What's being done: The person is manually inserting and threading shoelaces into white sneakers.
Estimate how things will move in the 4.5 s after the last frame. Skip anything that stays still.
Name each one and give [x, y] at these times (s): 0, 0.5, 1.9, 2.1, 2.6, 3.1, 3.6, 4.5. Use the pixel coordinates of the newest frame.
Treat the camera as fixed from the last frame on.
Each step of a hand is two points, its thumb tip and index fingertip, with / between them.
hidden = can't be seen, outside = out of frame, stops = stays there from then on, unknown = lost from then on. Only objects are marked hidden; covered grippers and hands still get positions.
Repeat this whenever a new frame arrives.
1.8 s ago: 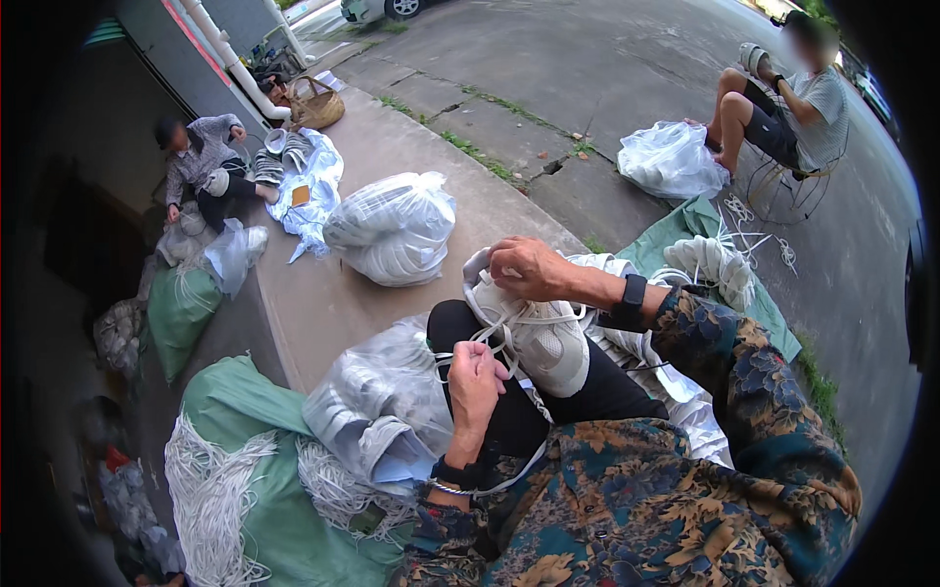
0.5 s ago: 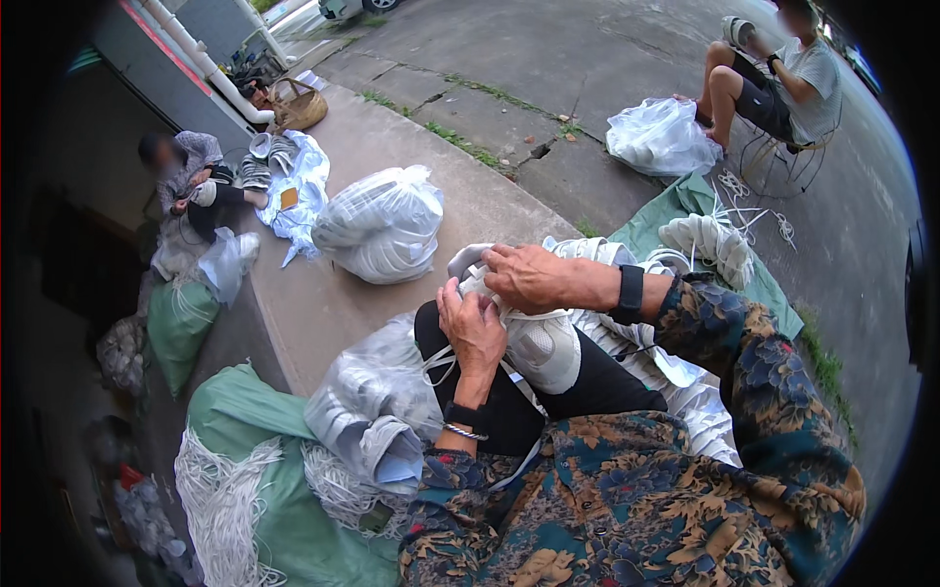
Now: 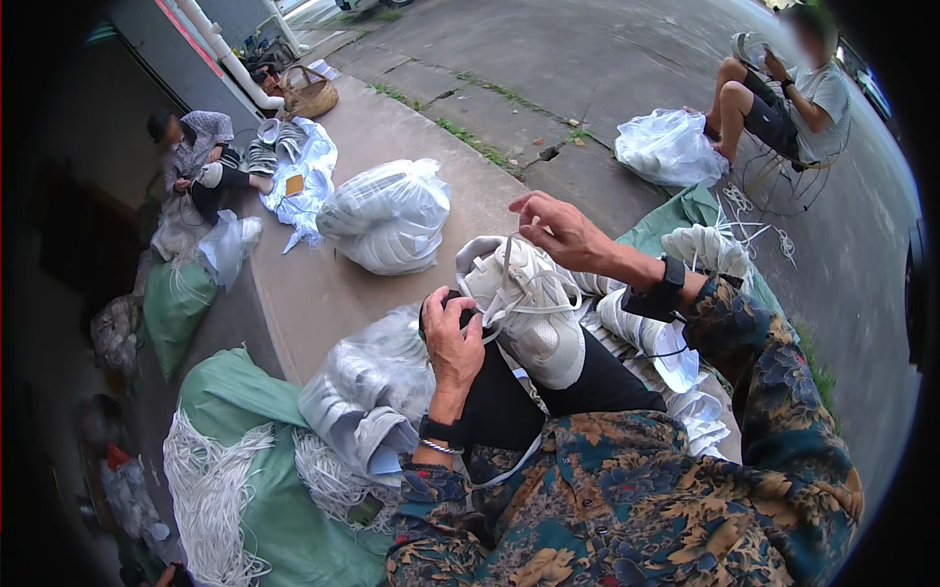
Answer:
left hand: [473, 318]/[469, 304] [472, 322]/[466, 317] [472, 324]/[458, 326] [473, 323]/[468, 298] [466, 332]/[458, 312] [426, 362]/[421, 366] [433, 339]/[452, 330] [328, 475]/[332, 472]
right hand: [517, 240]/[524, 230] [575, 162]/[580, 171] [517, 291]/[514, 285] [515, 283]/[519, 275] [554, 235]/[557, 230] [556, 236]/[557, 230] [686, 139]/[677, 134] [522, 279]/[517, 276]

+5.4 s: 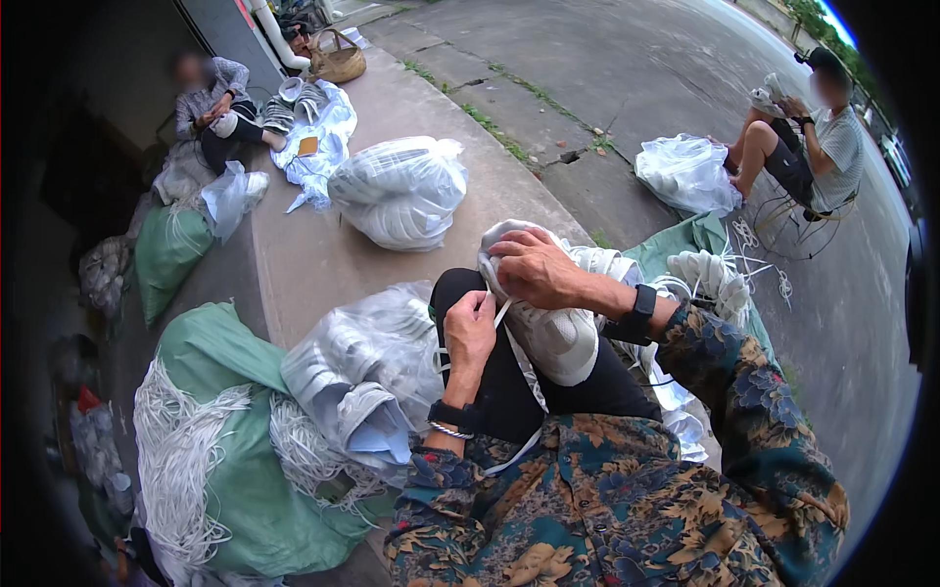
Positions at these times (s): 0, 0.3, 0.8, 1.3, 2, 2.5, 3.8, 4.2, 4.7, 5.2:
stack of white sneaker uppers: [546, 314] [552, 313] [547, 316] [544, 319] [546, 318] [552, 305] [558, 306] [563, 291] [563, 291] [556, 303]
white shoelace: [507, 311] [514, 309] [511, 311] [503, 310] [501, 313] [536, 291] [511, 280] [503, 277] [531, 279] [513, 279]
left hand: [493, 297]/[490, 301] [501, 305]/[504, 307] [497, 307]/[498, 310] [493, 303]/[494, 305] [491, 303]/[488, 289] [528, 276]/[532, 283] [412, 288]/[410, 293] [406, 291]/[411, 294] [392, 297]/[401, 297] [468, 335]/[463, 329]
right hand: [512, 286]/[508, 281] [525, 283]/[520, 279] [517, 288]/[512, 283] [508, 294]/[507, 290] [506, 289]/[507, 281] [549, 265]/[534, 252] [540, 266]/[532, 259] [481, 312]/[488, 315] [581, 170]/[571, 178] [528, 269]/[534, 264]

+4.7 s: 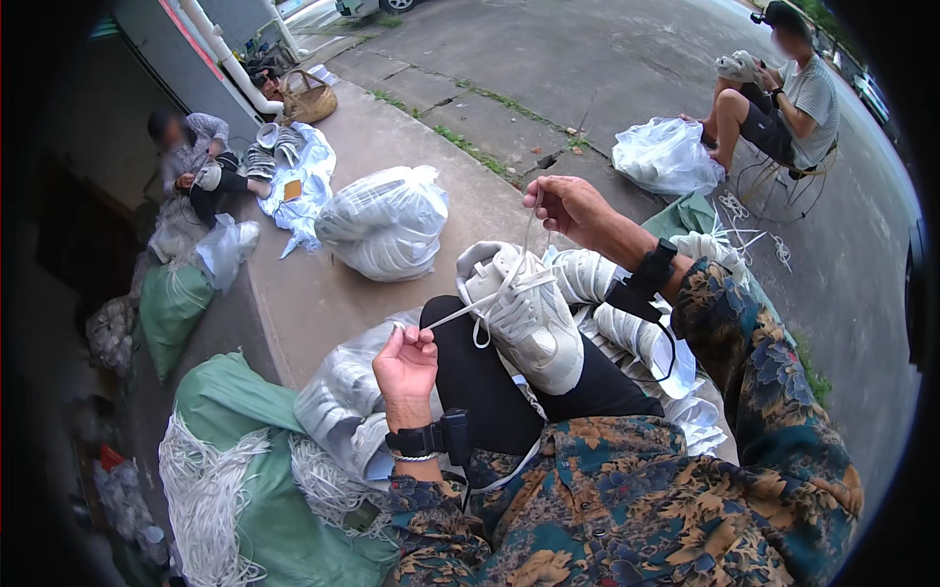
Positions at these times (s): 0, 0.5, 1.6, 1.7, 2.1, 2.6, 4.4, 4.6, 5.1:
left hand: [381, 332]/[389, 331] [456, 358]/[452, 353] [458, 326]/[460, 330] stops
right hand: [541, 180]/[532, 189] [504, 287]/[509, 280] [534, 280]/[529, 273] [526, 279]/[527, 272] [525, 278]/[535, 271] [541, 288]/[530, 279] [736, 171]/[729, 170] [721, 177]/[713, 177] [587, 225]/[586, 231]

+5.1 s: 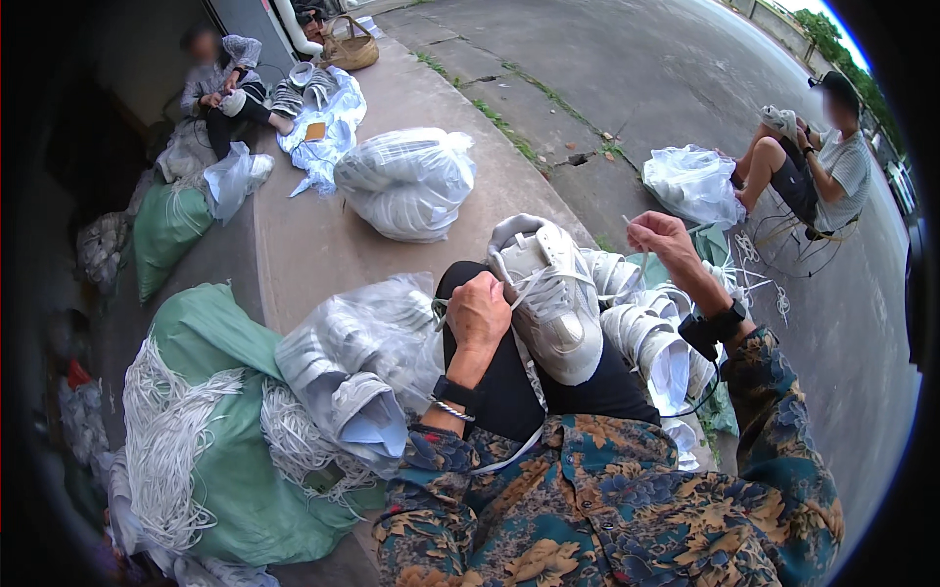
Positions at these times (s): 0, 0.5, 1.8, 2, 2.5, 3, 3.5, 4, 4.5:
stack of white sneaker uppers: [549, 299] [556, 309] [557, 289] [564, 300] [569, 303] [570, 302] [576, 292] stops
white shoelace: [543, 282] [529, 296] [538, 283] [547, 281] [558, 283] [555, 282] [542, 269] stops
left hand: [500, 283]/[496, 292] [490, 287]/[502, 256] [616, 344]/[607, 344] [529, 268]/[532, 263] [542, 259]/[549, 252] [519, 257]/[513, 254] [451, 284]/[450, 287] [450, 260]/[462, 256] [378, 307]/[384, 303]
right hand: [634, 228]/[631, 233] [516, 276]/[514, 270] [562, 258]/[559, 256] [564, 257]/[561, 256] [567, 249]/[550, 238] [562, 260]/[562, 256] [483, 328]/[481, 321] [552, 202]/[539, 221] [592, 170]/[580, 181]

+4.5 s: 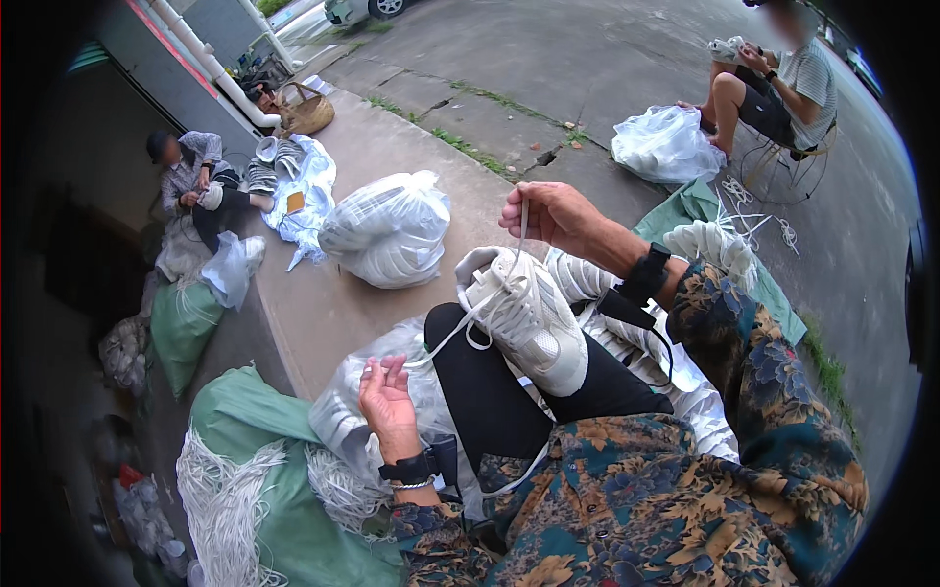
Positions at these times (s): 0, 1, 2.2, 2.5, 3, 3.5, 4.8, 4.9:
white shoelace: [504, 296] [498, 318] [488, 323] [496, 303] [504, 301] [512, 304] [508, 306] [503, 304]
left hand: [370, 368]/[375, 363] [468, 325]/[473, 330] [455, 318]/[453, 304] [457, 307]/[449, 281] [463, 283]/[464, 286] [484, 286]/[491, 282] [484, 281]/[484, 281] [458, 290]/[457, 293]
right hand: [521, 185]/[512, 200] [481, 292]/[481, 292] [477, 313]/[476, 309] [505, 242]/[510, 239] [572, 166]/[567, 186] [522, 269]/[515, 271] [510, 277]/[497, 272] [513, 276]/[501, 271]

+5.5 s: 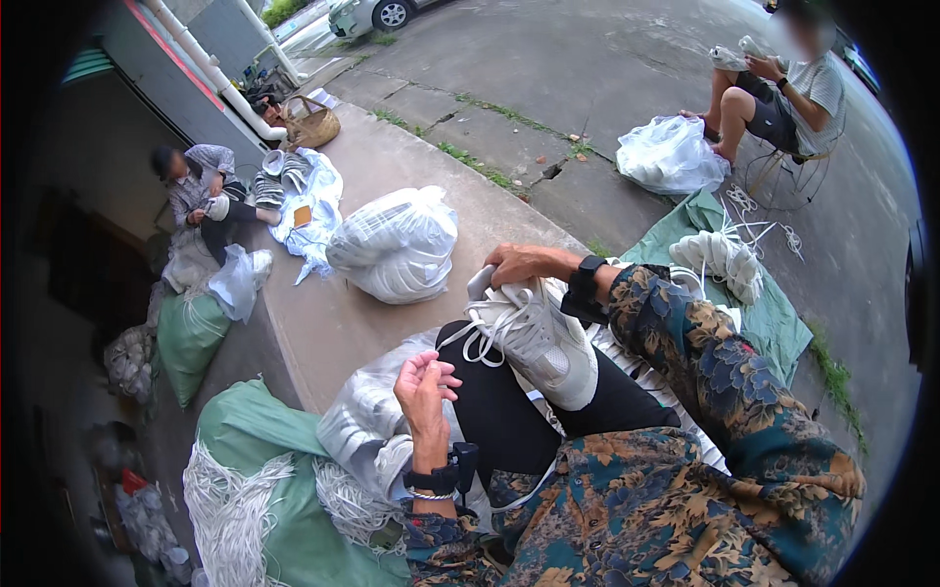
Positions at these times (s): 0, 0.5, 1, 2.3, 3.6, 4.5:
stack of white sneaker uppers: [538, 338] [552, 297] [551, 319] [732, 357] [675, 366] [698, 332]
white shoelace: [507, 324] [552, 240] [534, 299] hidden hidden hidden
left hand: [432, 361]/[432, 353] [508, 332]/[504, 330] [503, 330]/[520, 334] [434, 354]/[419, 330] [448, 380]/[410, 352] [506, 476]/[481, 476]
right hand: [494, 283]/[485, 270] [564, 234]/[553, 239] [540, 267]/[515, 254] [717, 360]/[727, 350] [652, 386]/[661, 372] [696, 374]/[691, 382]

